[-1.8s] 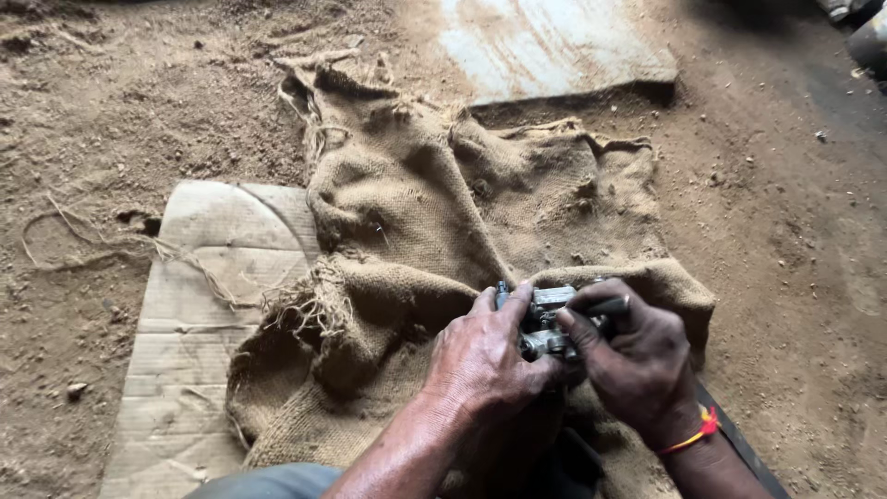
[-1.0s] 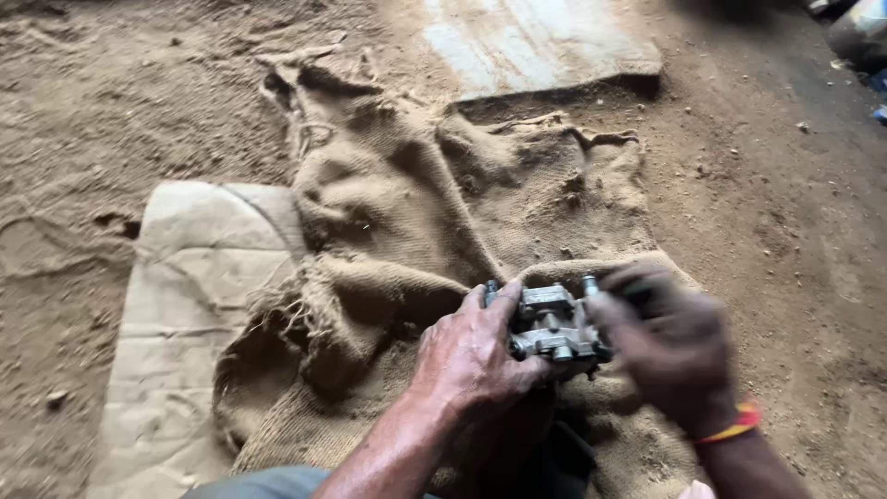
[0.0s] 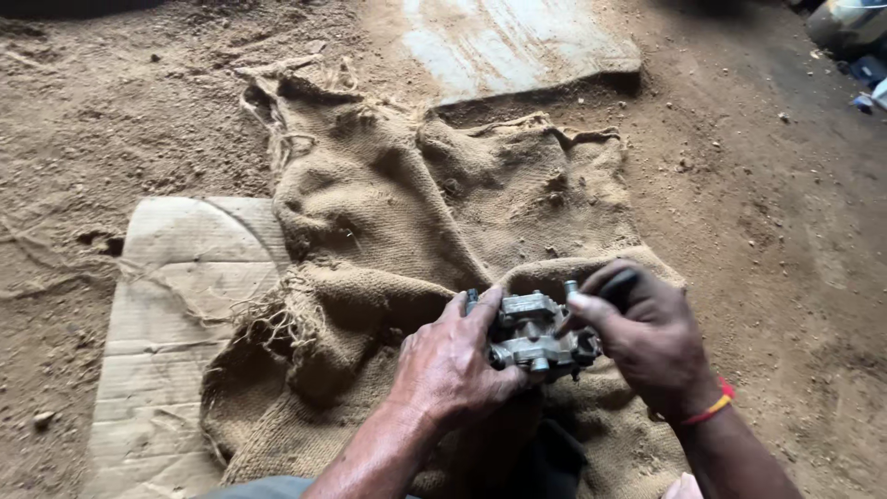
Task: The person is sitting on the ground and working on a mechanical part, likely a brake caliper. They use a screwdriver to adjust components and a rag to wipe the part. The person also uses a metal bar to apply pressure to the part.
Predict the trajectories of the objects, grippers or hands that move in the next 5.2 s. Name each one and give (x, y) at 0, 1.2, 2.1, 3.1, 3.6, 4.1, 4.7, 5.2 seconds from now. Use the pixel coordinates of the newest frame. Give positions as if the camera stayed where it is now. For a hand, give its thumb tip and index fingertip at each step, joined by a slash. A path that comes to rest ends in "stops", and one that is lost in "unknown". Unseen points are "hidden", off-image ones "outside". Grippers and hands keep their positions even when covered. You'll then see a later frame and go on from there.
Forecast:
grey metal mechanical part: (538, 337) (543, 332) (541, 319) (556, 331) (542, 316) (554, 340) (546, 336) (568, 336)
dark-handled screwdriver: (599, 299) (620, 303) (634, 288) (762, 279) (743, 282) (798, 272) (792, 288) (672, 315)
left hand: (533, 373)/(496, 282) (539, 363)/(498, 277) (544, 354)/(498, 274) (540, 370)/(516, 266) (536, 325)/(487, 264) (541, 375)/(499, 298) (525, 371)/(499, 288) (550, 368)/(518, 282)
right hand: (575, 301)/(578, 302) (602, 303)/(601, 309) (620, 290)/(619, 283) (747, 252)/(753, 257) (717, 270)/(723, 279) (783, 255)/(785, 264) (784, 275)/(777, 275) (654, 311)/(644, 314)

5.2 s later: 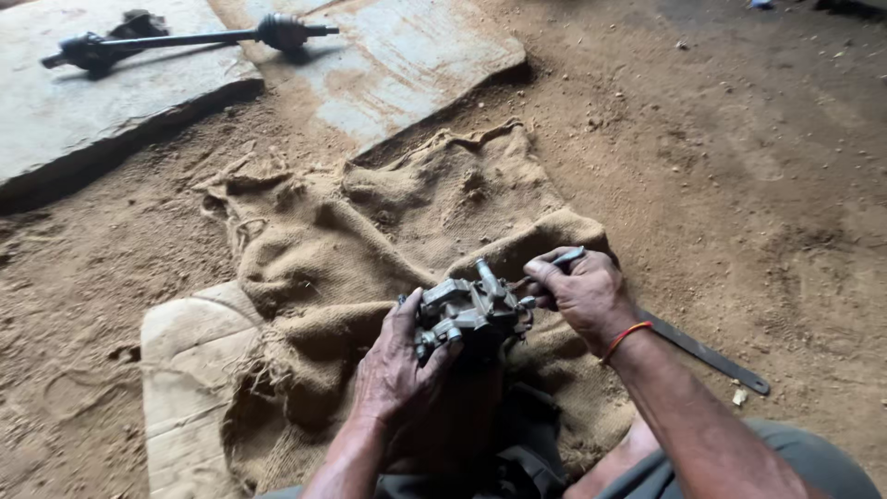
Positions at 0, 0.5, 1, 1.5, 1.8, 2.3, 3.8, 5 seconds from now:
grey metal mechanical part: (467, 316) (487, 315) (489, 311) (485, 310) (487, 306) (488, 309) (482, 302) (471, 308)
dark-handled screwdriver: (553, 265) (543, 270) (542, 274) (534, 280) (533, 283) (527, 269) (531, 279) (509, 282)
left hand: (453, 347)/(416, 289) (482, 343)/(452, 266) (497, 335)/(463, 270) (498, 344)/(466, 277) (499, 337)/(470, 280) (496, 335)/(469, 272) (484, 332)/(460, 280) (474, 337)/(438, 248)
right hand: (534, 268)/(533, 273) (522, 273)/(522, 282) (514, 278)/(519, 279) (507, 281)/(509, 281) (504, 284)/(513, 283) (510, 273)/(518, 275) (499, 286)/(504, 291) (481, 283)/(483, 288)

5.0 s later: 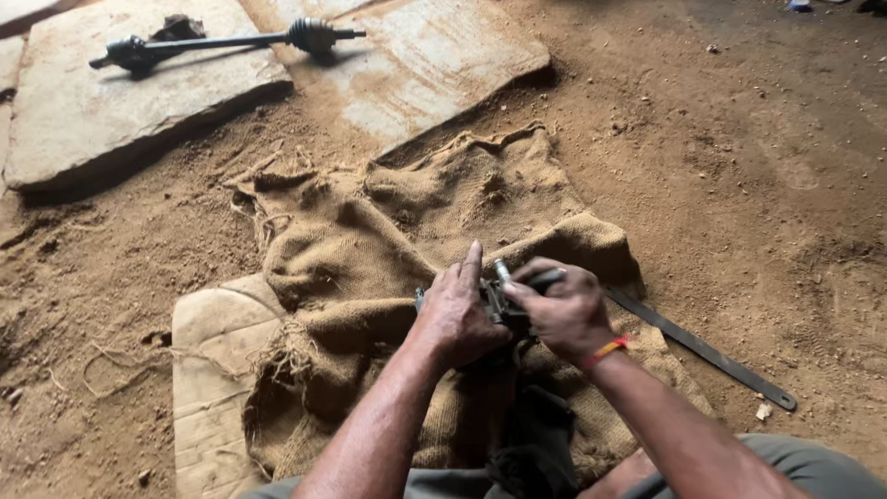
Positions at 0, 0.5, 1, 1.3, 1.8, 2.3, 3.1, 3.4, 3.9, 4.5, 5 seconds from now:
grey metal mechanical part: (496, 305) (498, 308) (506, 302) (499, 298) (505, 296) (508, 296) (508, 291) (510, 295) (508, 295) stops
dark-handled screwdriver: (536, 280) (536, 277) (561, 273) (567, 275) (557, 279) (567, 259) (546, 254) (545, 255) (539, 259) (551, 269) (597, 254)
left hand: (499, 334)/(465, 244) (511, 329)/(463, 240) (507, 333)/(465, 240) (507, 324)/(461, 236) (508, 324)/(466, 236) (512, 325)/(467, 235) (510, 321)/(468, 232) stops
right hand: (508, 280)/(510, 285) (505, 281)/(509, 280) (535, 265)/(536, 267) (538, 280)/(542, 278) (523, 282)/(529, 286) (555, 261)/(533, 246) (527, 251)/(537, 242) (519, 255)/(525, 254) (511, 257)/(520, 260) (525, 265)/(531, 265) (574, 253)/(576, 250)

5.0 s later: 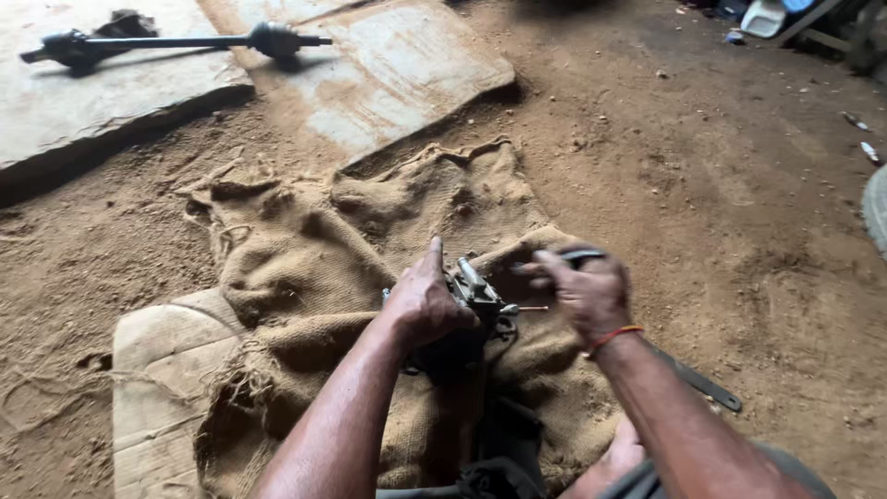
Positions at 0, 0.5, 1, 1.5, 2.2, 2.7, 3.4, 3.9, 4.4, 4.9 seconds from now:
grey metal mechanical part: (471, 302) (471, 298) (465, 299) (471, 298) (476, 308) (478, 315) (476, 297) (468, 310) (450, 305) (436, 285)
dark-handled screwdriver: (563, 259) (545, 260) (522, 270) (525, 270) (534, 269) (543, 251) (521, 252) (539, 285) (565, 288) (661, 269)
left hand: (477, 322)/(428, 233) (473, 321)/(426, 231) (473, 324)/(432, 238) (478, 322)/(433, 233) (471, 345)/(439, 249) (468, 352)/(442, 247) (470, 338)/(439, 240) (461, 345)/(427, 244) (450, 341)/(405, 235) (442, 329)/(383, 213)
right hand: (541, 258)/(543, 256) (529, 268)/(528, 267) (499, 272)/(502, 275) (495, 273)/(501, 278) (503, 261)/(505, 273) (524, 239)/(523, 265) (500, 256)/(501, 262) (538, 304)/(546, 305) (563, 313)/(576, 295) (627, 283)/(645, 287)

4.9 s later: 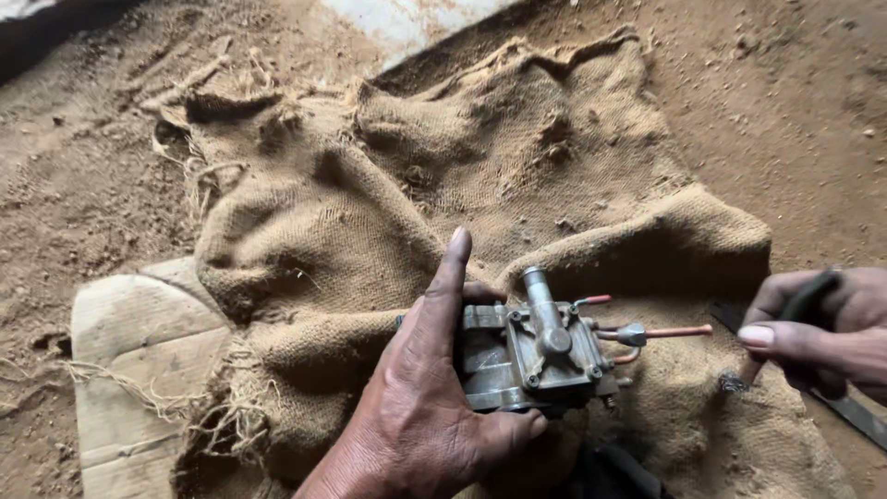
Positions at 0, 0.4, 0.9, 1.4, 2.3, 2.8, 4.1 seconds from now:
grey metal mechanical part: (532, 356) (493, 344) (493, 343) (505, 345) (491, 346) (471, 334) (476, 326)
dark-handled screwdriver: (790, 316) (693, 316) (584, 337) (578, 326) (586, 357) stops
dark rag: (617, 475) (617, 475) (617, 475) (617, 475) (518, 471) (491, 321) (522, 302)
left hand: (539, 426)/(450, 229) (499, 401)/(426, 229) (511, 376)/(445, 241) (509, 373)/(462, 238) (460, 313)/(416, 227) (463, 312)/(421, 225) (510, 339)/(453, 243)
right hand: (738, 327)/(758, 334) (669, 341)/(655, 327) (554, 346)/(556, 341) (545, 337)/(544, 331) outside/(528, 463) (517, 321)/(521, 282) (521, 234)/(526, 233)

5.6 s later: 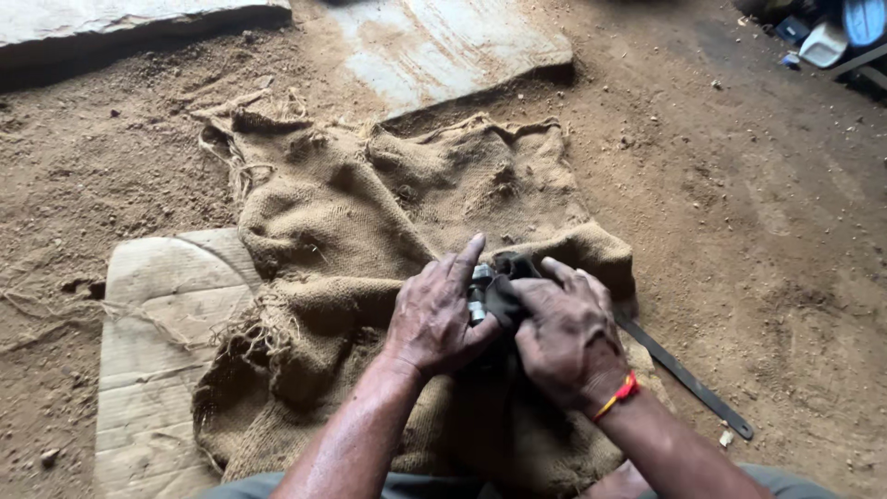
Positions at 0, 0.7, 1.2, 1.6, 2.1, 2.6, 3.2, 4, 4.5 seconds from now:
grey metal mechanical part: (480, 297) (503, 300) (490, 283) (498, 283) (507, 282) (485, 281) (490, 306) (494, 312) (482, 332)
dark rag: (509, 298) (559, 409) (498, 300) (496, 308) (492, 293) (496, 300) (517, 247) (564, 284) (483, 313)
left hand: (500, 314)/(474, 231) (517, 332)/(471, 223) (484, 325)/(473, 228) (478, 338)/(477, 233) (496, 337)/(478, 228) (488, 322)/(467, 224) (509, 338)/(457, 221) (494, 350)/(424, 230) (495, 348)/(433, 228)
right hand: (528, 322)/(516, 279) (578, 388)/(548, 358) (476, 341)/(492, 279) (527, 334)/(511, 307) (489, 336)/(490, 298) (502, 343)/(492, 291) (533, 296)/(507, 264) (584, 269)/(553, 268) (497, 339)/(486, 303)

